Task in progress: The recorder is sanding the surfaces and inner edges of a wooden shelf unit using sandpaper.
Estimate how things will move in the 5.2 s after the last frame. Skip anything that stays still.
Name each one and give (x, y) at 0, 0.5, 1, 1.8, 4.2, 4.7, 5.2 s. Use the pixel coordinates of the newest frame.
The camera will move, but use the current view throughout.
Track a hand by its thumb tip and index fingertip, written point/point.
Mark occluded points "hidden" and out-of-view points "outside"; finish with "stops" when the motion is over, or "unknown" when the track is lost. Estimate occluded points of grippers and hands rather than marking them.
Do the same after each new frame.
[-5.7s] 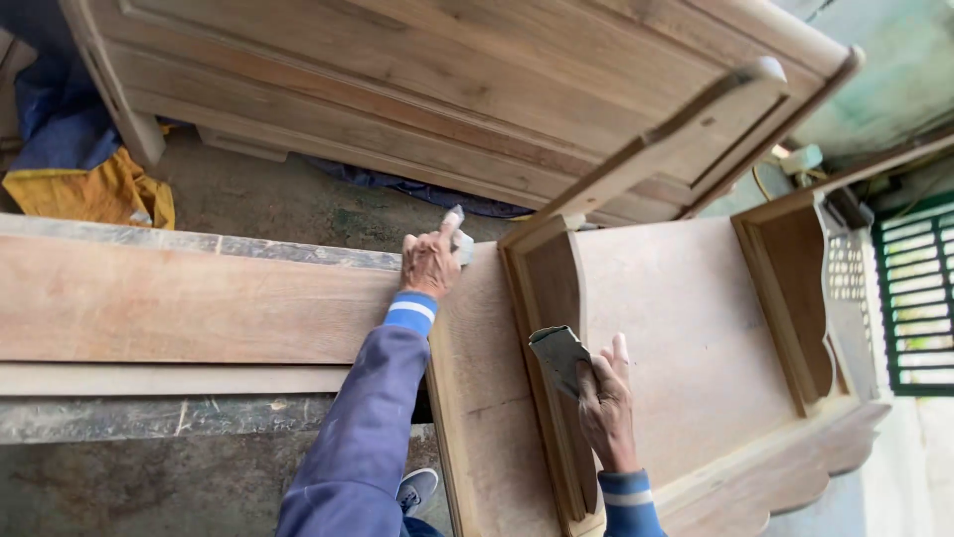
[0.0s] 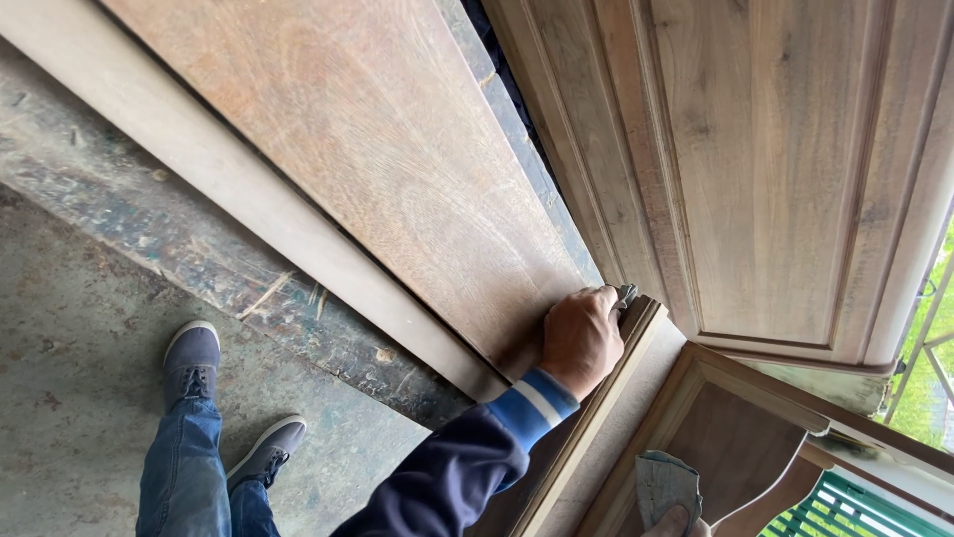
small folded sandpaper piece: (625, 295) (621, 312) (592, 360) outside (648, 281) (648, 285) (607, 333)
folded gray-green sandpaper sheets: hidden hidden (675, 472) (694, 465) hidden hidden (700, 425)
left hand: (613, 311)/(608, 320) (604, 323)/(602, 332) (570, 371)/(572, 376) outside (633, 296)/(635, 295) (626, 299)/(628, 302) (578, 358)/(584, 359)

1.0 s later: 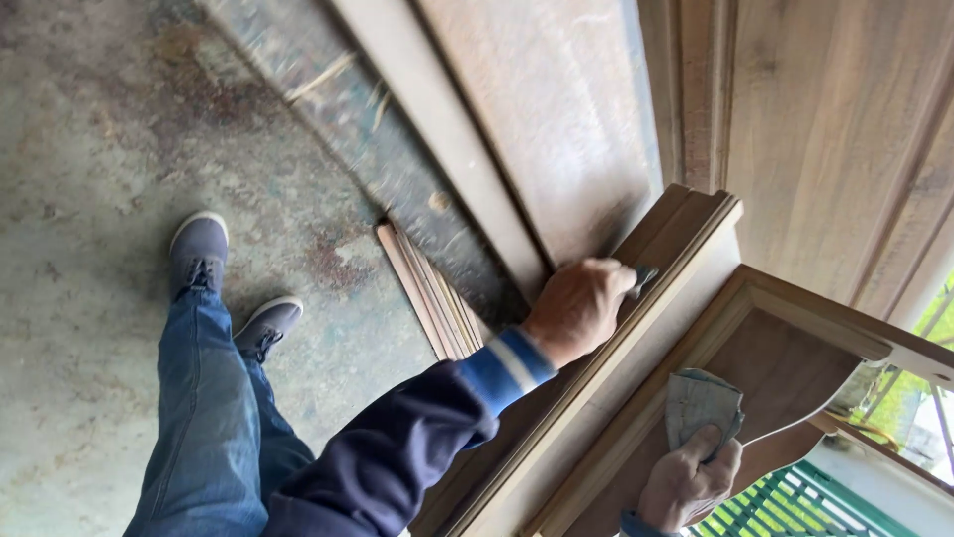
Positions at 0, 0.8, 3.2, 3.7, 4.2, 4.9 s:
small folded sandpaper piece: (642, 279) (475, 476) (706, 218) (707, 220) (661, 256) (527, 411)
folded gray-green sandpaper sheets: (702, 410) (721, 407) hidden hidden (731, 373) (729, 379)
left hand: (618, 288)/(618, 294) (470, 479)/(469, 480) (687, 230)/(689, 231) (681, 231)/(682, 236) (626, 279)/(632, 281) (513, 422)/(511, 431)

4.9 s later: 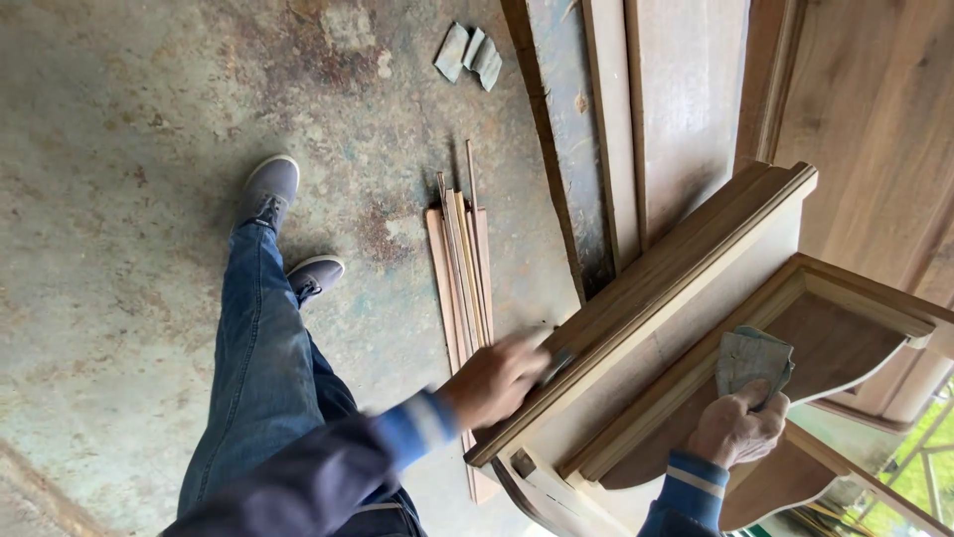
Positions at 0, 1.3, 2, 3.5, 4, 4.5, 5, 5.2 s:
small folded sandpaper piece: (553, 364) (524, 382) (532, 380) (762, 218) (781, 160) (785, 191) (754, 189) (738, 166)
folded gray-green sandpaper sheets: (753, 365) (740, 355) (731, 359) (710, 360) (701, 358) (709, 364) stops
left hand: (538, 372)/(536, 380) (522, 381)/(528, 367) (510, 374)/(532, 370) (752, 239)/(758, 193) (771, 213)/(795, 174) (772, 212)/(779, 162) (768, 204)/(749, 166) (768, 190)/(743, 163)
right hand: (767, 381)/(755, 388) (754, 374)/(739, 381) (733, 391)/(724, 394) (721, 381)/(715, 386) (712, 382)/(709, 384) (716, 384)/(715, 383) stops

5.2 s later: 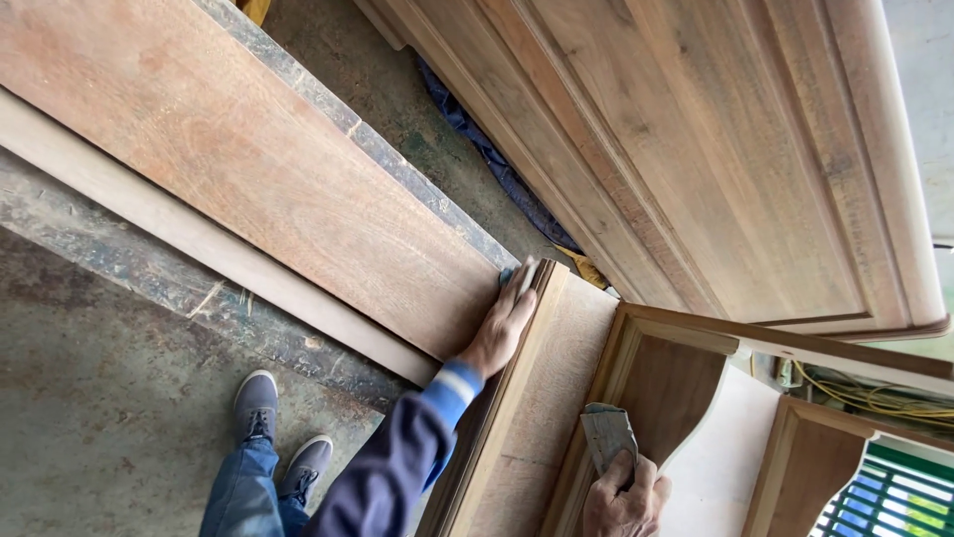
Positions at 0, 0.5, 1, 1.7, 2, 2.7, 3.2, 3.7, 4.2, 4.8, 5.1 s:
small folded sandpaper piece: (510, 274) (511, 275) (539, 266) (532, 260) (444, 458) (428, 511) outside (398, 496) (455, 398) (506, 324) (530, 241)
folded gray-green sandpaper sheets: (610, 437) (605, 430) (608, 429) (583, 433) (585, 433) (584, 430) (588, 429) (598, 436) (611, 441) stops
left hand: (529, 293)/(527, 260) (538, 318)/(537, 272) (546, 319)/(567, 277) (529, 320)/(558, 282) (440, 509)/(487, 465) outside/(459, 494) outside/(437, 532) outside/(428, 477) (470, 437)/(489, 383) (511, 346)/(517, 304) (539, 277)/(545, 239)
right hand: (622, 458)/(628, 456) (621, 451)/(632, 452) (625, 448)/(630, 450) (605, 450)/(607, 452) (606, 448)/(607, 452) (606, 447)/(607, 453) (611, 446)/(612, 454) (620, 453)/(624, 459) (631, 459)/(637, 458) (639, 456)/(637, 456) (641, 461)/(639, 460)

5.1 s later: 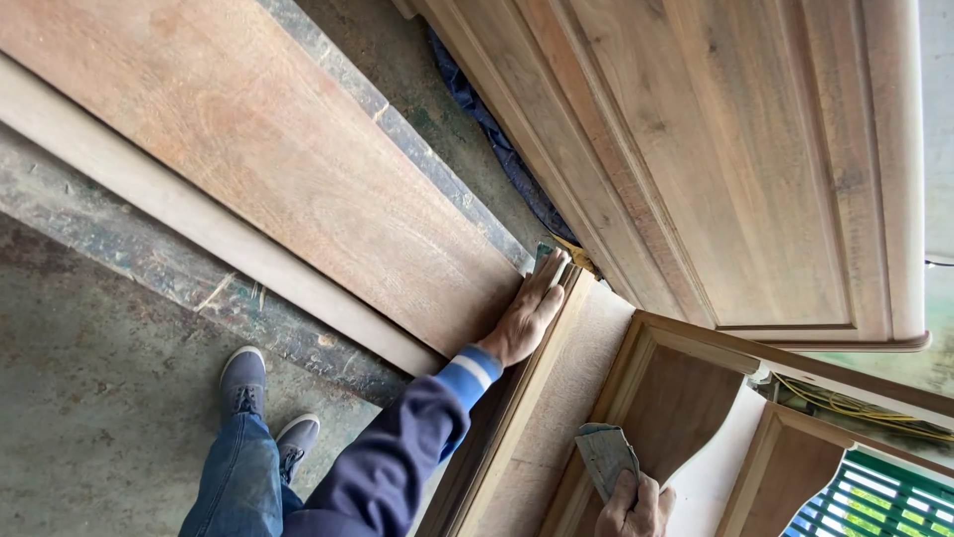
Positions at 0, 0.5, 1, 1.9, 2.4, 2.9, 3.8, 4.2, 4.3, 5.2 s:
small folded sandpaper piece: (546, 258) (509, 341) (447, 490) outside outside (439, 489) (588, 253) (529, 348) (539, 317) (411, 521)
folded gray-green sandpaper sheets: (608, 458) (610, 451) (630, 452) (639, 457) (636, 449) (620, 440) (616, 447) (620, 451) (622, 452) (618, 434)
left hand: (555, 296)/(559, 256) (506, 388)/(519, 340) (422, 530)/(465, 474) outside outside/(434, 536) (436, 514)/(456, 465) (587, 302)/(609, 261) (553, 374)/(566, 333) (566, 343)/(568, 299) outside/(447, 511)
right hand: (632, 478)/(629, 476) (629, 471)/(632, 471) (648, 469)/(649, 479) (656, 475)/(658, 485) (656, 468)/(656, 476) (640, 460)/(642, 463) (637, 463)/(639, 462) (641, 466)/(642, 466) (642, 467)/(642, 468) (636, 454)/(638, 460)

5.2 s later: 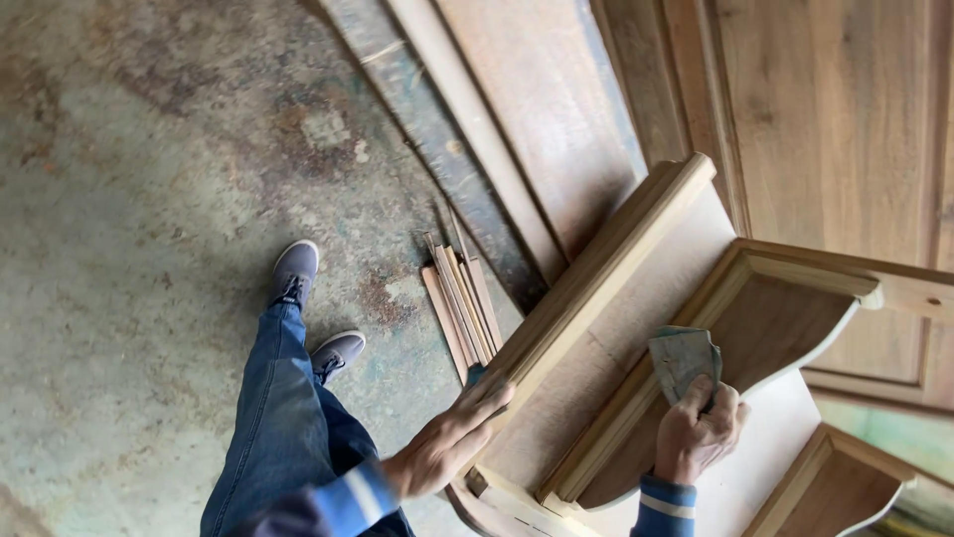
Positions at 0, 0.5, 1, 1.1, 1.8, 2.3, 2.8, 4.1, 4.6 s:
small folded sandpaper piece: (475, 376) (452, 397) (460, 410) (462, 405) (476, 376) (472, 369) (503, 383) hidden hidden
folded gray-green sandpaper sheets: (684, 362) (710, 362) (714, 369) (718, 374) (719, 365) (719, 361) (718, 361) (717, 358) (724, 358)
left hand: (488, 417)/(514, 376) (446, 427)/(484, 390) (436, 434)/(485, 409) (454, 418)/(498, 391) (493, 385)/(493, 365) (476, 353)/(480, 342) (500, 354)/(512, 347) (594, 285)/(591, 303) (556, 330)/(559, 328)
right hand: (703, 383)/(701, 392) (728, 379)/(724, 397) (734, 388)/(730, 403) (736, 389)/(732, 406) (741, 382)/(734, 400) (739, 377)/(731, 396) (739, 376)/(735, 393) (735, 373)/(731, 389) (744, 374)/(738, 394)

